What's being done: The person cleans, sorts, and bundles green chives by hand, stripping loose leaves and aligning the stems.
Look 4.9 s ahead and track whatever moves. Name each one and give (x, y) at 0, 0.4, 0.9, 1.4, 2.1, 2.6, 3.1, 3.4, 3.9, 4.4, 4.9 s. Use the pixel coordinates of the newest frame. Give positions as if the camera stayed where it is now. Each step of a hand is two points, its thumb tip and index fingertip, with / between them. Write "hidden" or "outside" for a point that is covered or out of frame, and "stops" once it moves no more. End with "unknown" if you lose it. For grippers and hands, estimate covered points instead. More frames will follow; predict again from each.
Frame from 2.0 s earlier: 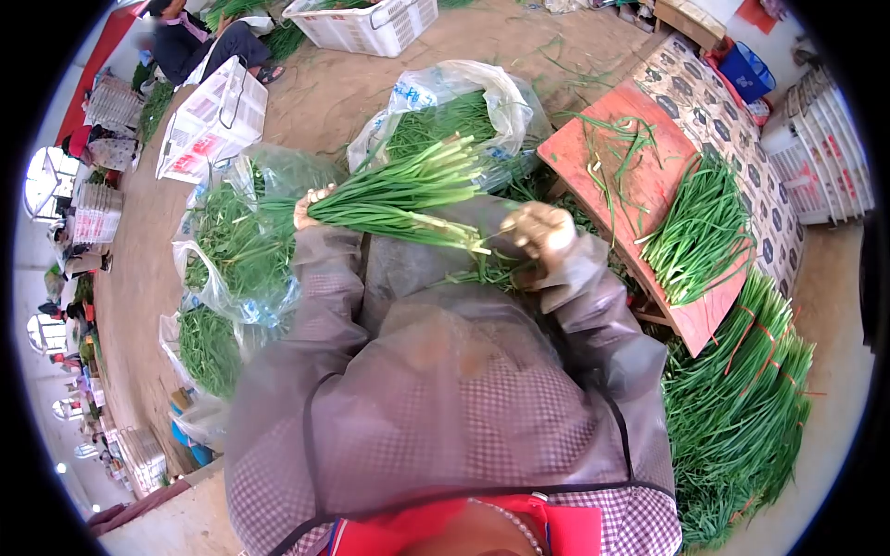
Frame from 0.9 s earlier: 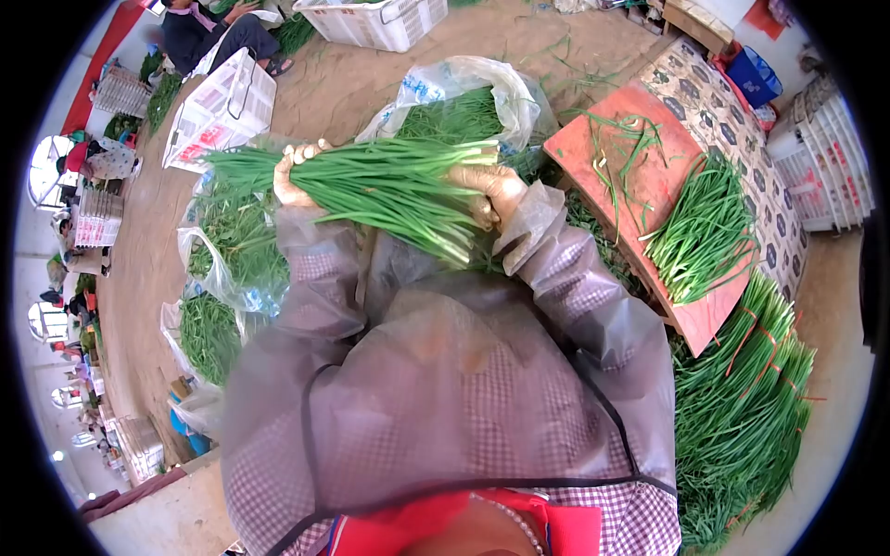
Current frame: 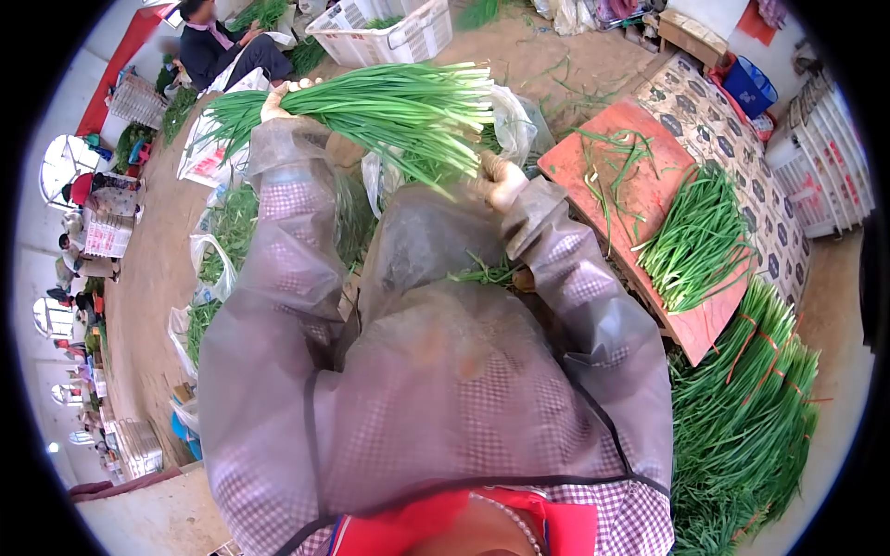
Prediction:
bunch of green chives: (359, 108) (346, 89) (374, 121) (358, 169) (354, 202) (349, 210) (342, 207) (349, 211) (349, 211) (352, 208) (361, 215)
left hand: (284, 83)/(288, 88) (270, 74)/(275, 80) (294, 102)/(299, 107) (293, 152)/(298, 156) (294, 183)/(300, 191) (291, 191)/(292, 197) (285, 186)/(287, 188) (287, 189)/(287, 185) (289, 181)/(292, 176) (289, 183)/(293, 185) (297, 188)/(301, 197)
right hand: (469, 189)/(486, 142) (487, 235)/(488, 184) (467, 210)/(454, 216) (445, 206)/(442, 189) (405, 265)/(410, 269) (561, 254)/(565, 253) (407, 213)/(419, 212) (445, 233)/(446, 243) (451, 165)/(451, 163) (439, 234)/(445, 231) (492, 261)/(490, 272)

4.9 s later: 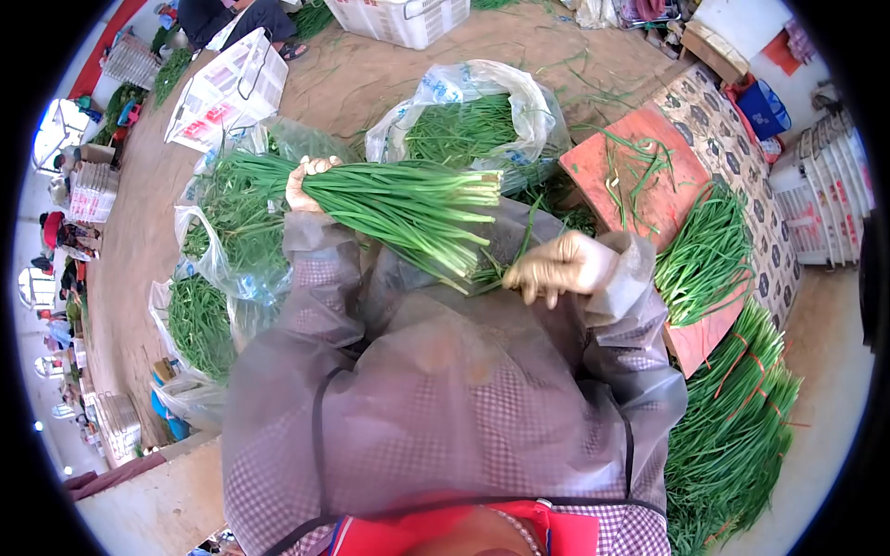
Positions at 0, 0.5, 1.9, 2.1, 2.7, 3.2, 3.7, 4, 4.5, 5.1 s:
bunch of green chives: (373, 199) (379, 186) (373, 199) (375, 201) (349, 166) (337, 107) (395, 136) (426, 209) (450, 263) (452, 252)
left hand: (302, 164)/(306, 174) (320, 183)/(323, 184) (304, 177)/(307, 186) (309, 175)/(313, 182) (282, 157)/(282, 166) (260, 108)/(256, 118) (293, 126)/(294, 124) (398, 281)/(394, 249) (361, 352)/(401, 337) (485, 185)/(480, 163)
right hand: (531, 275)/(524, 284) (502, 245)/(494, 223) (454, 180)/(449, 178) (479, 174)/(468, 179) (617, 241)/(630, 249) (447, 277)/(441, 261) (546, 162)/(494, 122) (589, 164)/(544, 127) (544, 192)/(517, 157) (517, 183)/(501, 140)

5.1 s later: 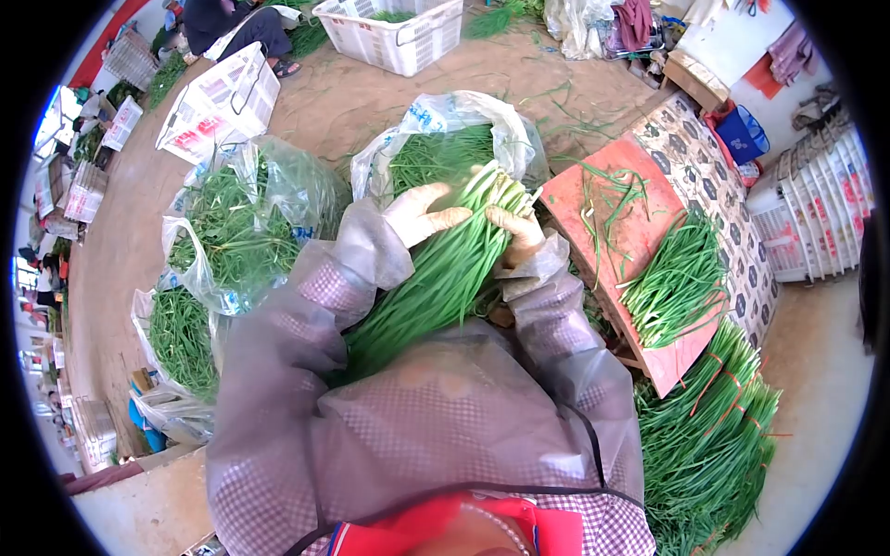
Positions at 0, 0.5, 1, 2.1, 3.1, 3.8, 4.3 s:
bunch of green chives: (431, 278) (423, 281) (427, 283) (432, 290) (433, 298) (440, 302) (507, 217)
left hand: (464, 215)/(460, 194) (452, 228)/(456, 210) (449, 206)/(439, 214) (467, 236)/(461, 225) (463, 215)/(460, 233) (465, 294)/(466, 266) (434, 307)/(430, 304)
right hand: (494, 214)/(481, 173) (478, 207)/(480, 167) (473, 215)/(474, 177) (491, 204)/(477, 179) (482, 198)/(470, 190) (475, 195)/(470, 189) (637, 118)/(628, 112)

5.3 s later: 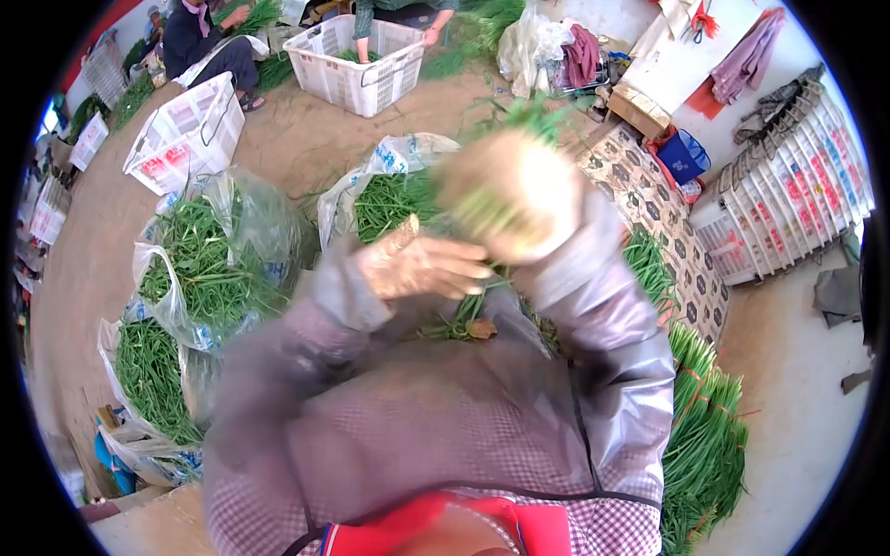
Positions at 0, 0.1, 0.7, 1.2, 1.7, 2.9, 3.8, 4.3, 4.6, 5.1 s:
bunch of green chives: (520, 139) (472, 177) (426, 201) (407, 237) (437, 231) (417, 186) (395, 169) (392, 185) stops
left hand: (393, 223)/(432, 238) (389, 229)/(416, 243) (413, 254)/(439, 242) (395, 300)/(431, 278) (406, 303)/(460, 301) (424, 298)/(430, 271) (380, 290)/(383, 271) (378, 294)/(382, 276) (371, 290)/(373, 271) (371, 289)/(373, 269)
right hand: (519, 200)/(487, 160) (398, 294)/(369, 285) (395, 350)/(379, 347) (478, 287)/(460, 304) (444, 237)/(407, 228) (407, 244)/(404, 219) (407, 176)/(425, 124) (444, 177)/(446, 173) (616, 109)/(604, 119) (490, 182)/(490, 158)

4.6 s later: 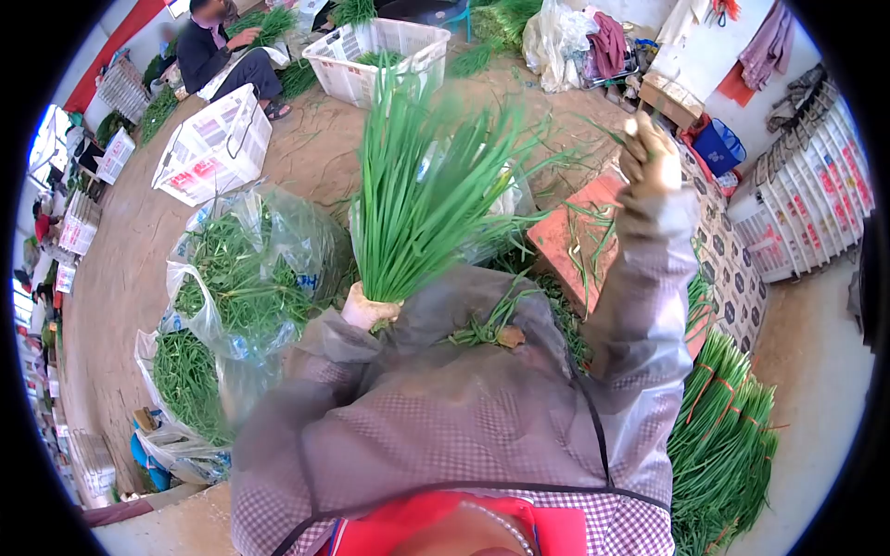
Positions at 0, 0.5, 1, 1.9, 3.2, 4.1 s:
right hand: (646, 116)/(633, 127) (514, 201)/(514, 172) (533, 186)/(521, 201) (483, 182)/(487, 180) (427, 238)/(430, 244) (443, 189)/(436, 204)

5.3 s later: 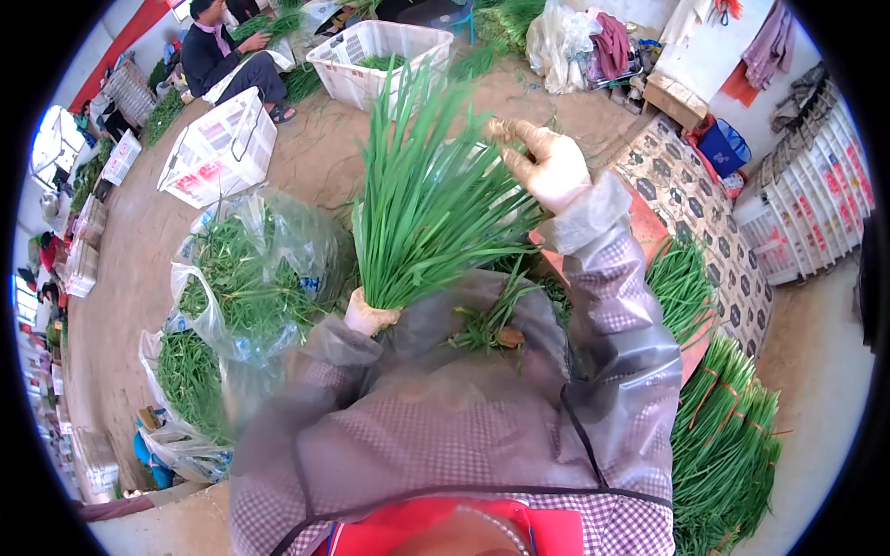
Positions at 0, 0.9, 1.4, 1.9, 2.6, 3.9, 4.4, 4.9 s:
bunch of green chives: (424, 204) (433, 229) (431, 248) (419, 247) (401, 234) (422, 236) (386, 227) (385, 209)
left hand: (398, 314)/(398, 298) (426, 303)/(439, 284) (424, 324)/(451, 312) (443, 324)/(453, 312) (452, 320)/(462, 314) (440, 290)/(453, 280) (412, 267)/(420, 262) (419, 273)/(426, 262)
right hand: (513, 138)/(510, 129) (442, 284)/(427, 263) (441, 304)/(420, 293) (426, 272)/(447, 190) (415, 278)/(416, 269) (401, 360)/(423, 348) (453, 354)/(456, 355) (503, 271)/(516, 245)

